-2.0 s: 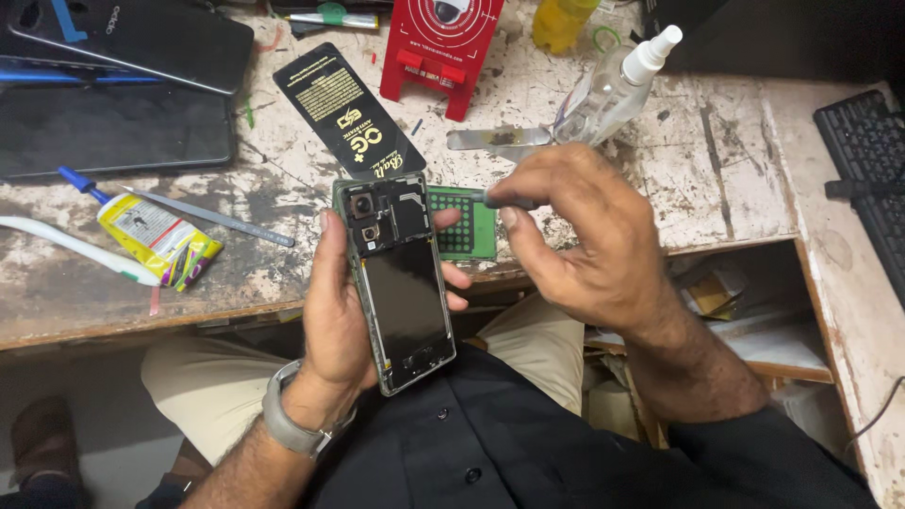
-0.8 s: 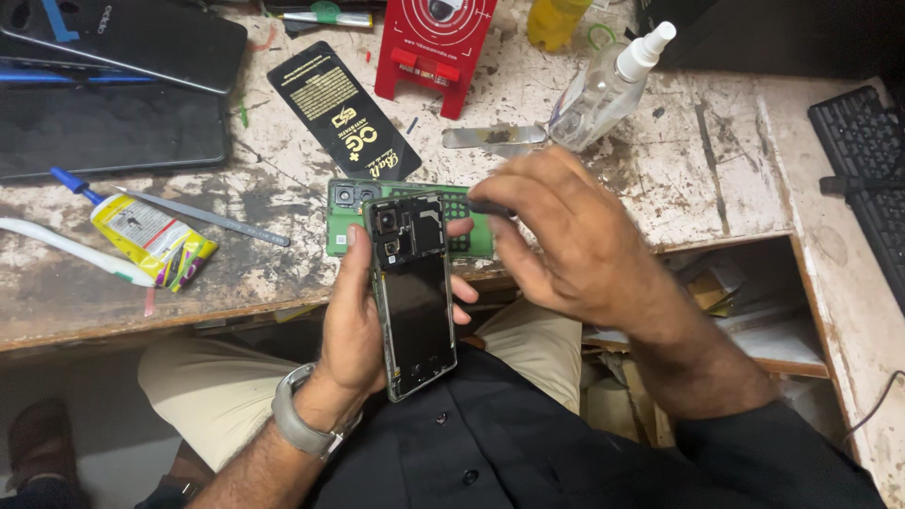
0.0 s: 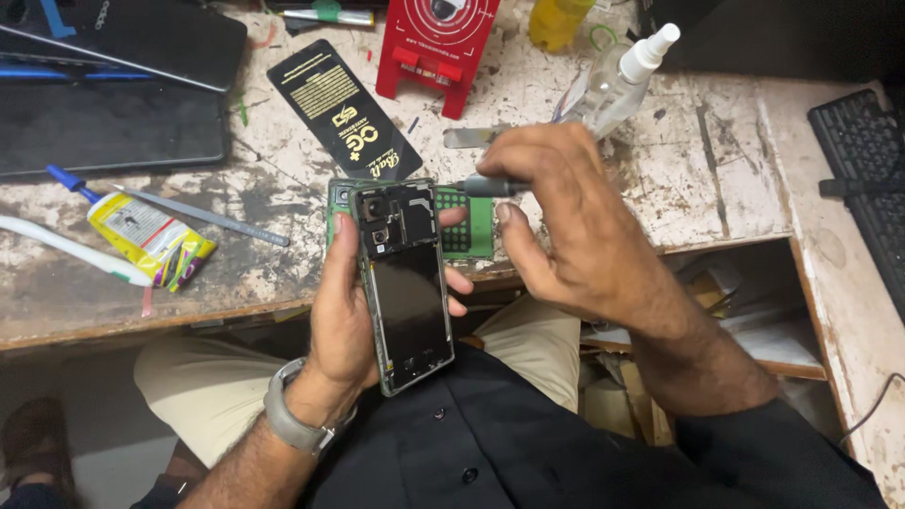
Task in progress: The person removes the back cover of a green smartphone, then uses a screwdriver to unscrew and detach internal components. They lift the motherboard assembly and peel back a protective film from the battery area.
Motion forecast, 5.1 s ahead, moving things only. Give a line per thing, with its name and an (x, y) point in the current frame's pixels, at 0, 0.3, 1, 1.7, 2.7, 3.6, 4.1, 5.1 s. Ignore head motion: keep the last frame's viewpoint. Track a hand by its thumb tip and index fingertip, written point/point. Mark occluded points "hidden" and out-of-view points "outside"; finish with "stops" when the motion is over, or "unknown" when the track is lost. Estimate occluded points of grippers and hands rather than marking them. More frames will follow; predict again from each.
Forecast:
opened green smartphone: (404, 286) (404, 284) (401, 291) (405, 297) (413, 303) stops
grey precision screwdriver: (495, 187) (502, 182) (517, 191) (505, 205) (486, 222) (476, 219) (489, 210) (468, 217)
left hand: (335, 209)/(450, 208) (335, 212)/(445, 205) (324, 221)/(438, 215) (327, 223)/(454, 219) (338, 231)/(464, 235) (345, 230)/(456, 233) (352, 223)/(462, 225) (336, 229)/(451, 230)
right hand: (493, 186)/(491, 161) (485, 200)/(507, 146) (509, 202)/(503, 189) (498, 214)/(494, 196) (487, 233)/(484, 214) (471, 222)/(472, 195) (479, 211)/(494, 178) (477, 230)/(474, 214)

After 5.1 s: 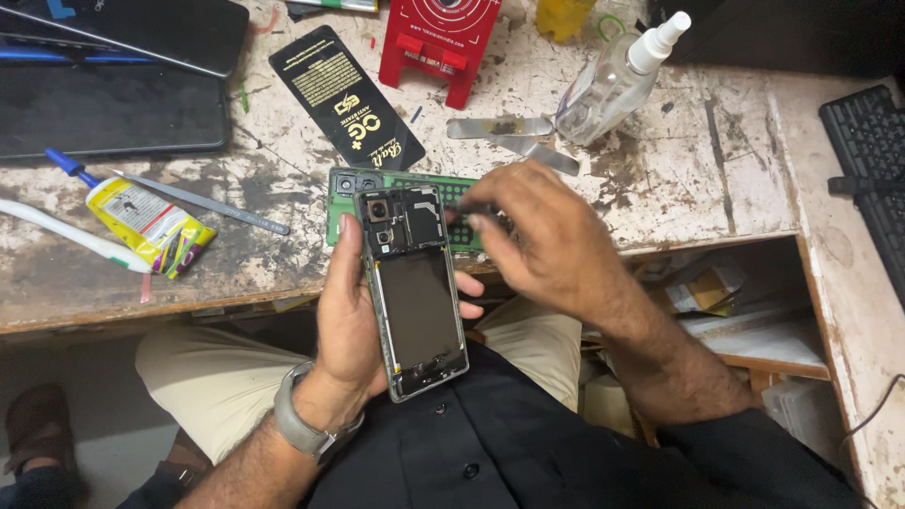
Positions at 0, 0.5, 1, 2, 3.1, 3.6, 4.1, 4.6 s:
grey precision screwdriver: (471, 209) (477, 208) (463, 204) (473, 192) (470, 210) (446, 205) (435, 207) (458, 200)
left hand: (337, 219)/(453, 222) (343, 219)/(457, 224) (347, 225)/(454, 235) (349, 217)/(457, 214) (353, 222)/(463, 233) (355, 220)/(464, 237) (365, 226)/(462, 247) (368, 225)/(470, 238)
right hand: (479, 222)/(476, 206) (475, 224)/(475, 200) (451, 224)/(461, 194) (485, 211)/(477, 163) (482, 219)/(476, 205) (456, 222)/(454, 201) (445, 224)/(451, 186) (440, 200)/(448, 152)

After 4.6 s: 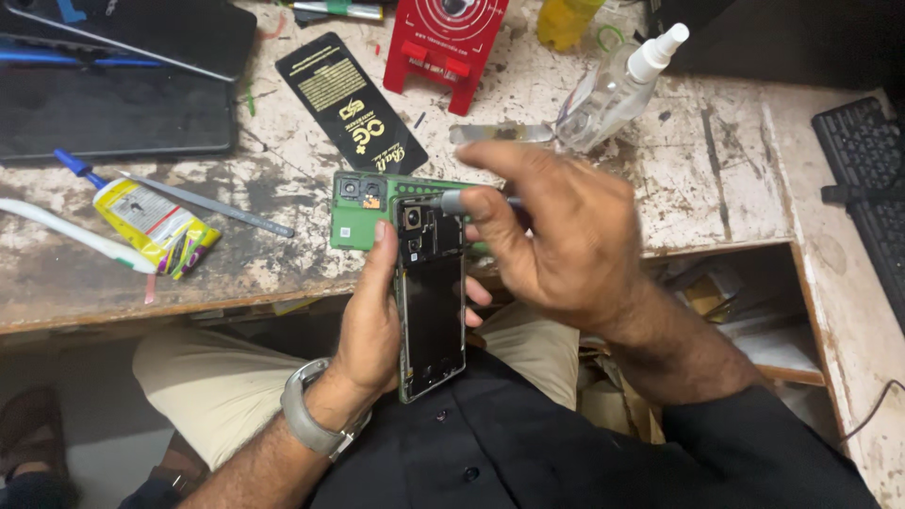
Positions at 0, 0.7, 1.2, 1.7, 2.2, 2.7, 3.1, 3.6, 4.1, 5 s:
grey precision screwdriver: (464, 202) (473, 195) (480, 197) (490, 213) (444, 220) (451, 225) (449, 215) (463, 207) (448, 211) (440, 218)
left hand: (372, 227)/(472, 241) (371, 220)/(472, 233) (357, 217)/(458, 221) (356, 215)/(466, 218) (361, 214)/(462, 239) (367, 219)/(466, 245) (366, 208)/(470, 223) (366, 206)/(472, 222) (362, 207)/(466, 228) (356, 208)/(461, 236)
right hand: (446, 202)/(454, 155) (451, 218)/(475, 156) (506, 216)/(497, 200) (508, 227)/(500, 213) (460, 241)/(456, 218) (443, 255)/(463, 193) (446, 223)/(442, 179) (456, 227)/(455, 180) (476, 234)/(470, 220) (453, 240)/(453, 218)

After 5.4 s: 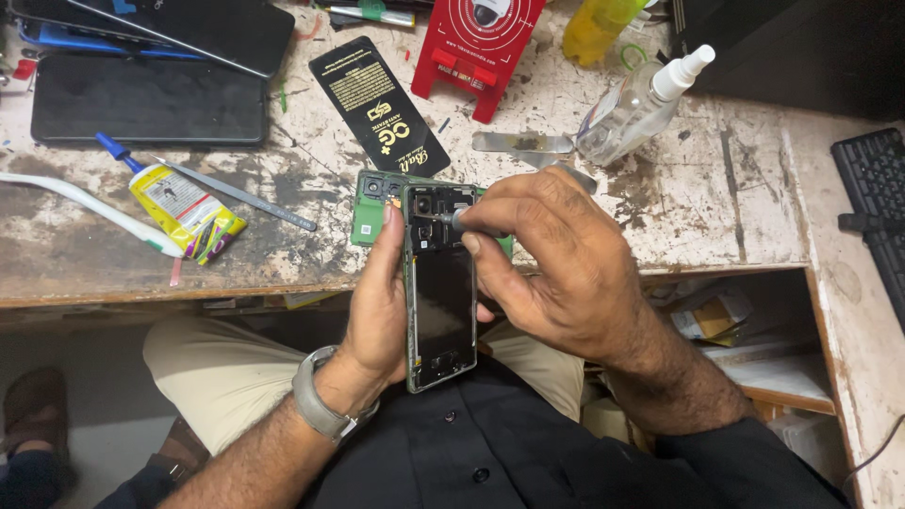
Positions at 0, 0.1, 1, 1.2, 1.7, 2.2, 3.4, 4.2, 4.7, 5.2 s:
opened green smartphone: (440, 287) (440, 288) (440, 287) (444, 287) (440, 285) (422, 292) (435, 289) stops
grey precision screwdriver: (461, 219) (461, 222) (469, 220) (472, 220) (482, 216) (521, 193) hidden (536, 168) stops
left hand: (380, 210)/(474, 235) (383, 210)/(472, 231) (385, 213)/(480, 235) (389, 211)/(483, 234) (383, 208)/(479, 234) (355, 217)/(455, 216) (365, 215)/(467, 220) (372, 212)/(470, 247) stops
right hand: (470, 242)/(474, 221) (468, 240)/(475, 221) (469, 238)/(484, 201) (476, 232)/(484, 198) (468, 238)/(476, 201) (533, 211)/(526, 194) (486, 222)/(493, 192) (465, 274)/(440, 213) (468, 266)/(445, 221) (462, 256)/(458, 204)

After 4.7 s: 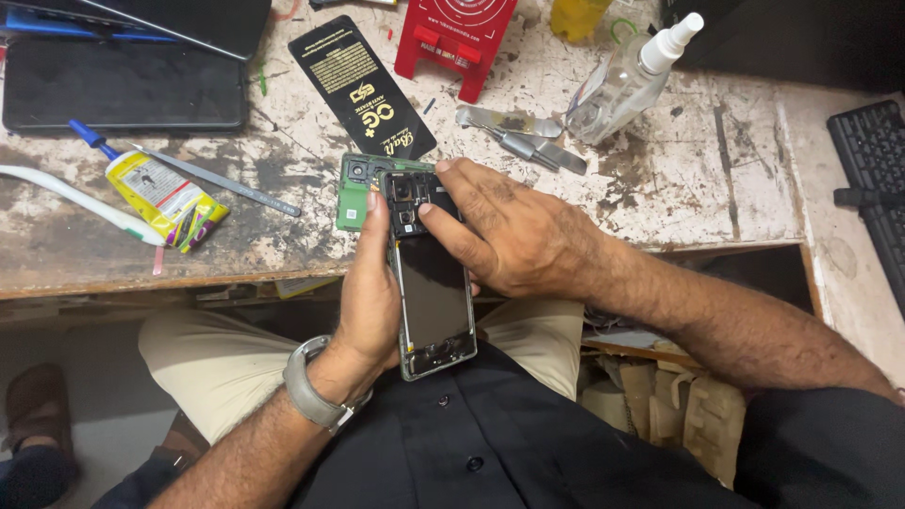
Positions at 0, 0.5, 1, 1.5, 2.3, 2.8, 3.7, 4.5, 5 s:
opened green smartphone: (430, 274) (425, 268) (422, 267) (396, 266) (384, 259) (391, 259) (396, 253) (403, 254) (404, 256)
stained flat metal pry blade: (509, 122) (509, 122) (509, 122) (509, 122) (479, 126) (483, 124) (444, 211) hidden hidden
left hand: (363, 199)/(455, 224) (358, 197)/(456, 227) (345, 202)/(459, 200) (302, 216)/(425, 208) (286, 208)/(417, 195) (291, 205)/(429, 200) (304, 238)/(398, 196) (315, 248)/(399, 197) (333, 264)/(398, 213)
right hand: (456, 248)/(431, 202) (449, 238)/(443, 184) (487, 246)/(479, 198) (537, 168)/(532, 154) (476, 122)/(487, 110) (487, 131)/(497, 114) (454, 194)/(460, 179) (452, 196)/(461, 189) (452, 202)/(462, 194)

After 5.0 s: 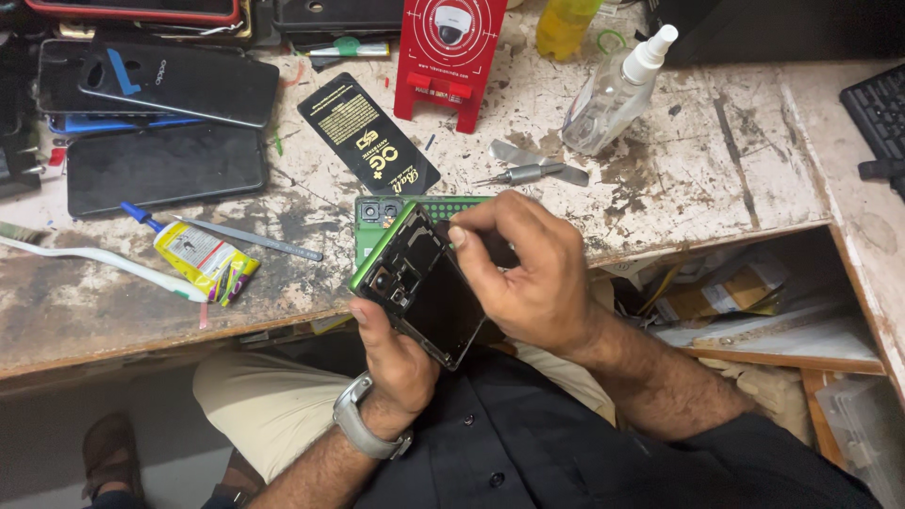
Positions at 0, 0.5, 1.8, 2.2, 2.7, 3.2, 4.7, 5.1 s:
opened green smartphone: (421, 286) (418, 292) (417, 288) (418, 288) (415, 290) (417, 300) (386, 228) (292, 244)
stained flat metal pry blade: hidden hidden (448, 239) hidden hidden hidden (546, 183) hidden
left hand: (356, 300)/(412, 245) (339, 288)/(416, 236) (331, 287)/(411, 236) (348, 301)/(409, 245) (340, 286)/(405, 236) (326, 283)/(443, 247) (169, 299)/(368, 225) (234, 271)/(300, 171)
right hand: (458, 232)/(465, 224) (451, 226)/(455, 225) (462, 242)/(469, 235) (451, 249)/(459, 237) (451, 244)/(457, 239) (462, 237)/(466, 239) (505, 188)/(497, 178) (463, 256)/(453, 242)

